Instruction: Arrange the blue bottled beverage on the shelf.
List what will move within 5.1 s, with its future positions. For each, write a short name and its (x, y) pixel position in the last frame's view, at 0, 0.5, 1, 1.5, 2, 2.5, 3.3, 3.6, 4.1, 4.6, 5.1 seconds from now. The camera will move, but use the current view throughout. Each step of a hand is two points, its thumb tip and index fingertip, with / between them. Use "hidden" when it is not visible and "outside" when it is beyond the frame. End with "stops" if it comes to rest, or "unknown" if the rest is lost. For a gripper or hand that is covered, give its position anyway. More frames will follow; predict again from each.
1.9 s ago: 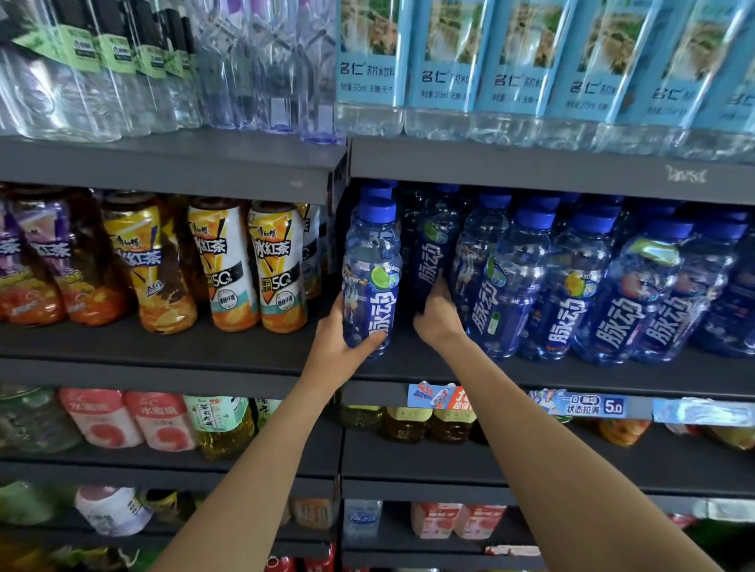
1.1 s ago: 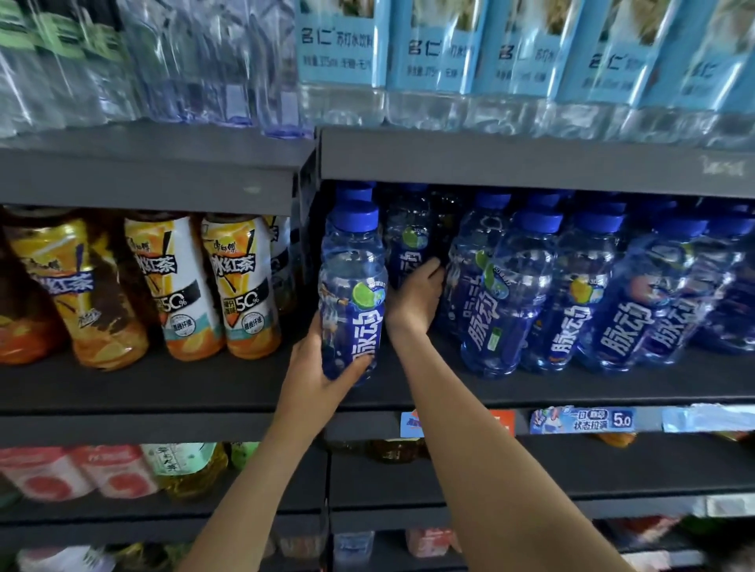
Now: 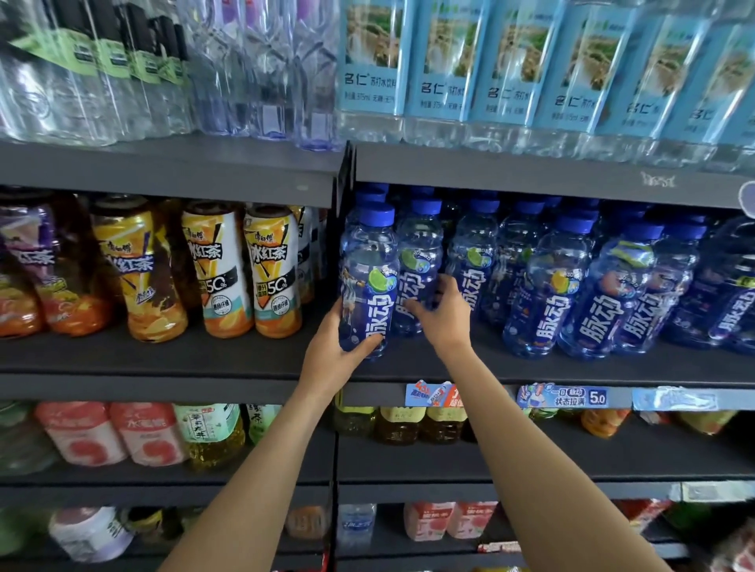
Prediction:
blue lime drink bottle: (416, 268) (414, 251) (414, 251) (414, 251) (414, 251) hidden hidden hidden hidden hidden hidden
blue lime drink bottle: (472, 259) (471, 257) (469, 265) (429, 283) stops
blue bottle with yellow fruit label: (550, 285) (550, 285) (550, 285) (550, 285) (550, 285) (550, 285) (559, 285) (536, 282) (515, 264) (540, 260) (540, 260)
left hand: (380, 333)/(347, 296) (392, 333)/(335, 302) (383, 340)/(343, 310) (386, 339)/(339, 306) (368, 334)/(347, 300) (372, 327)/(342, 289) (426, 325)/(400, 289) (432, 320)/(400, 286) (432, 320)/(397, 287) (435, 320)/(410, 286) (432, 323)/(401, 290)
right hand: (404, 298)/(435, 276) (448, 278)/(483, 255) (449, 281)/(494, 270) (404, 309)/(449, 292) (397, 326)/(440, 291) (399, 324)/(440, 290) (517, 314)/(571, 303) (474, 326)/(510, 315) (443, 306)/(481, 293) (495, 292)/(533, 282) (493, 291)/(534, 285)

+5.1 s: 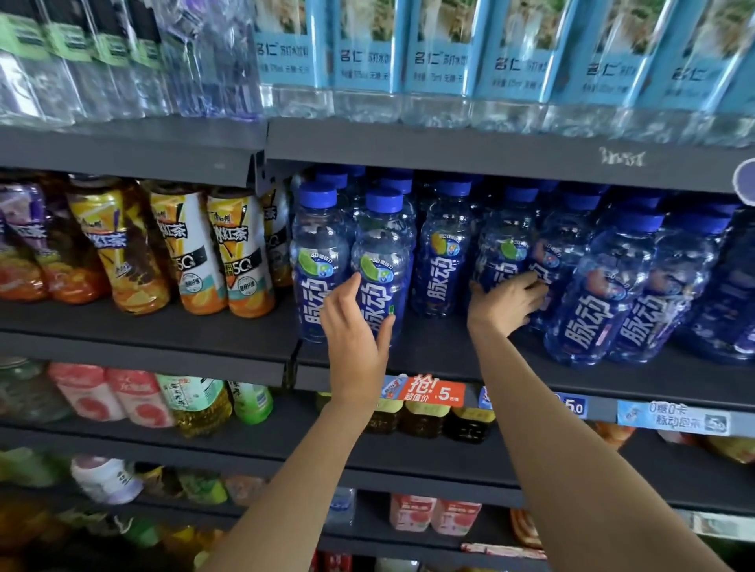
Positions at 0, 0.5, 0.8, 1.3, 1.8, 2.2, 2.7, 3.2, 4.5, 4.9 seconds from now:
blue lime drink bottle: (505, 252) (494, 246) (496, 252) (449, 279) (442, 274) (443, 277) (444, 271) (444, 268) (446, 275) (446, 274)
blue peach drink bottle: (602, 289) (602, 289) (602, 289) (602, 289) (602, 289) (599, 289) (525, 276) (493, 248) (485, 240) (491, 239)
left hand: (389, 312)/(356, 276) (387, 311)/(357, 275) (388, 313)/(358, 274) (388, 328)/(349, 302) (394, 334)/(355, 310) (448, 335)/(421, 299) (449, 336)/(416, 303) (448, 332)/(414, 300) (445, 348)/(417, 320) (454, 344)/(412, 316)
right hand: (476, 283)/(523, 278) (466, 277)/(507, 270) (469, 281)/(514, 275) (424, 318)/(472, 308) (414, 316)/(461, 304) (571, 305)/(644, 312) (493, 320)/(540, 316) (468, 288)/(505, 281) (468, 284)/(500, 266) (469, 280)/(508, 265)

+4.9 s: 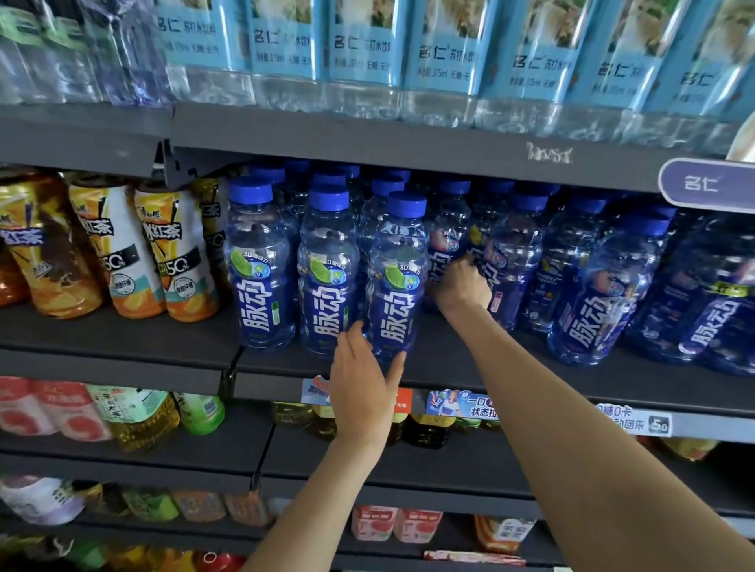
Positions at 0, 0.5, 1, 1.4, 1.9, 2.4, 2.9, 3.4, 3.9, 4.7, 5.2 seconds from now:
blue lime drink bottle: (396, 275) (390, 277) (382, 276) (381, 277) (383, 272) (385, 270) (383, 272) (386, 276) (402, 278) (395, 277) (385, 277)
blue peach drink bottle: (446, 239) (443, 244) (443, 244) (443, 244) (443, 244) (443, 262) (455, 259) (455, 259) (455, 259) hidden hidden
blue peach drink bottle: (608, 289) (608, 289) (608, 289) (608, 289) (608, 289) (608, 289) (612, 284) (496, 288) (463, 284) (455, 282) (445, 283)
blue peach drink bottle: (511, 262) (511, 262) (511, 262) (511, 262) (505, 259) (519, 249) stops
left hand: (402, 347)/(361, 318) (348, 317)/(298, 281) (335, 314)/(290, 278) (323, 330)/(295, 294) (394, 340)/(349, 306) (393, 343)/(353, 314) (389, 343)/(349, 313) (391, 339)/(354, 304) (410, 336)/(366, 285) (418, 329)/(362, 305) (392, 340)/(348, 296)
right hand: (424, 281)/(463, 266) (382, 297)/(394, 281) (349, 291)/(408, 284) (349, 295)/(417, 273) (477, 278)/(538, 269) (422, 287)/(449, 271) (555, 271)/(627, 251) (471, 316)/(512, 301) (436, 337)/(473, 290) (437, 335)/(460, 305) (429, 336)/(456, 310)

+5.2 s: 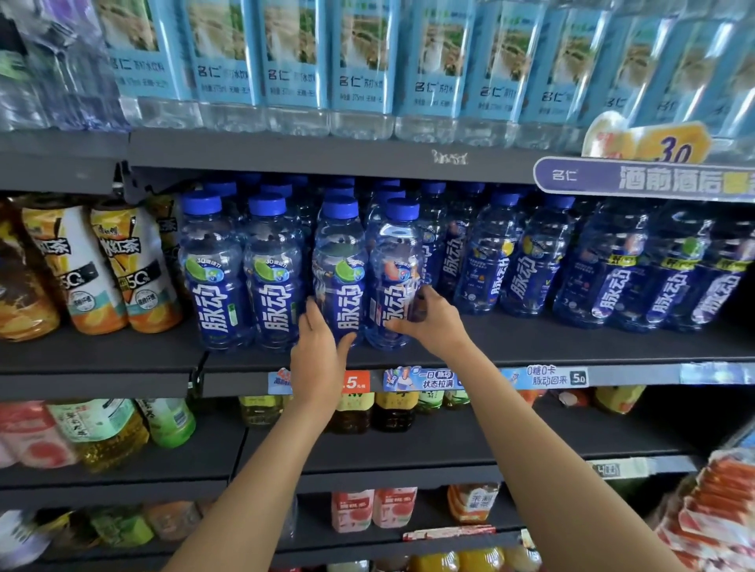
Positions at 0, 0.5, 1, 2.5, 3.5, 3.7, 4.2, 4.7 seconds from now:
blue peach drink bottle: (459, 242) (459, 242) (459, 242) (459, 242) (459, 242) (459, 242) (459, 242) (508, 245)
blue bottle with yellow fruit label: (488, 252) (504, 250) (452, 249) (439, 253) (432, 220) (432, 220) (432, 220) hidden
blue bottle with yellow fruit label: (537, 255) (537, 255) (537, 255) (537, 255) (443, 275) (443, 275) (443, 276) (453, 273)
left hand: (350, 329)/(307, 294) (414, 307)/(369, 281) (412, 308)/(369, 281) (410, 309)/(367, 282) (412, 312)/(369, 287) (412, 309)/(369, 285) (365, 336)/(340, 312) (465, 302)/(438, 267)
right hand: (383, 322)/(406, 298) (468, 266)/(508, 253) (422, 268)/(452, 260) (412, 287)/(450, 268) (436, 318)/(446, 291) (434, 313)/(447, 293) (435, 313)/(448, 299) (496, 262)/(524, 260)

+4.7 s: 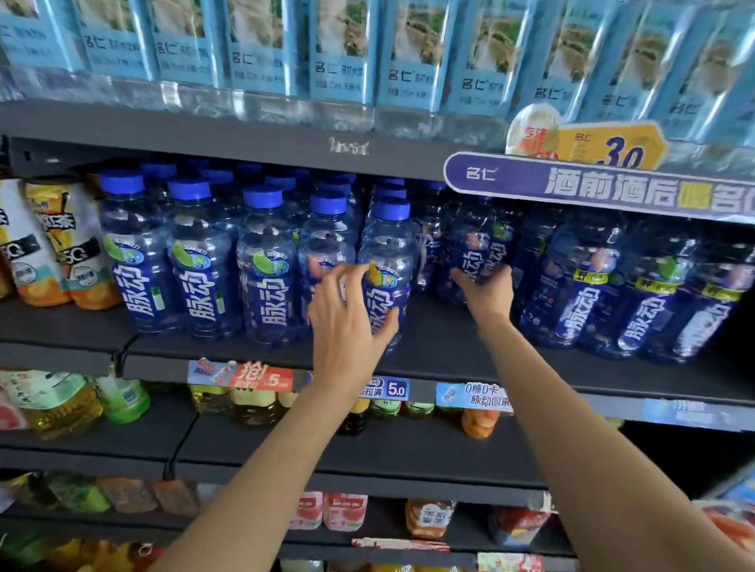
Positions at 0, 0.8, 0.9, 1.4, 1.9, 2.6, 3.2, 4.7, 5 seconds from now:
blue peach drink bottle: (470, 251) (444, 249) (451, 248) (430, 253) (430, 250) (430, 250) (430, 250) hidden hidden
blue lime drink bottle: (501, 241) (501, 241) (501, 241) (501, 241) (495, 244) (493, 241) (486, 260) (454, 258) (448, 252)
right hand: (451, 268)/(487, 268) (417, 270)/(459, 261) (420, 269)/(466, 262) (423, 274)/(449, 270) (472, 267)/(509, 258) (484, 259)/(503, 255) (468, 289)/(504, 284) (414, 295)/(454, 285) (417, 288)/(462, 261)

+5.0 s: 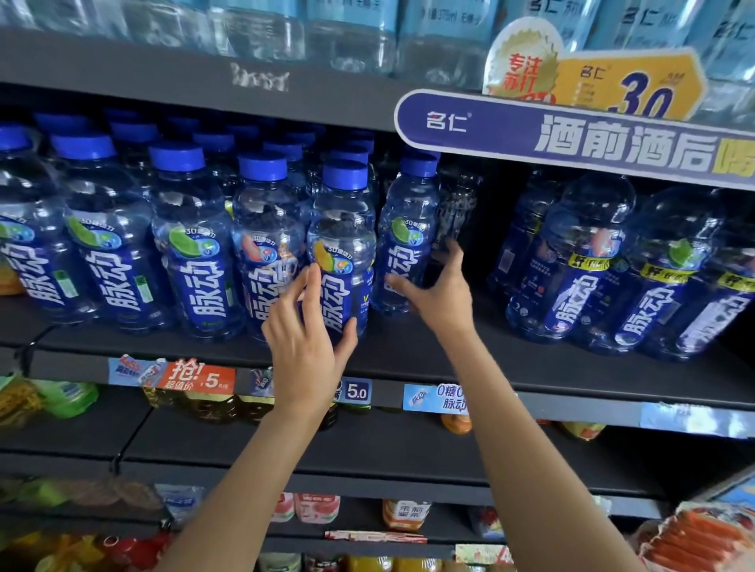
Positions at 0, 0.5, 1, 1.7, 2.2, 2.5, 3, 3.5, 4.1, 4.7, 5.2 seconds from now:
blue lime drink bottle: (455, 212) (455, 212) (473, 230) (467, 269) (421, 273) (405, 272) (407, 271) (404, 268) (407, 270) stops
left hand: (349, 312)/(311, 265) (348, 312)/(308, 267) (349, 312)/(310, 266) (347, 332)/(316, 272) (346, 329)/(313, 271) (347, 327)/(314, 268) (347, 336)/(304, 296) (344, 337)/(302, 306) (345, 333)/(301, 307) (339, 336)/(304, 324) (219, 317)/(158, 297)
right hand: (384, 272)/(440, 241) (457, 221)/(475, 223) (436, 257)/(478, 258) (453, 311)/(456, 293) (414, 327)/(414, 291) (404, 325)/(403, 295) (397, 309)/(419, 272) (392, 307)/(426, 235) (378, 312)/(438, 249) (375, 316)/(461, 246) (288, 336)/(319, 279)

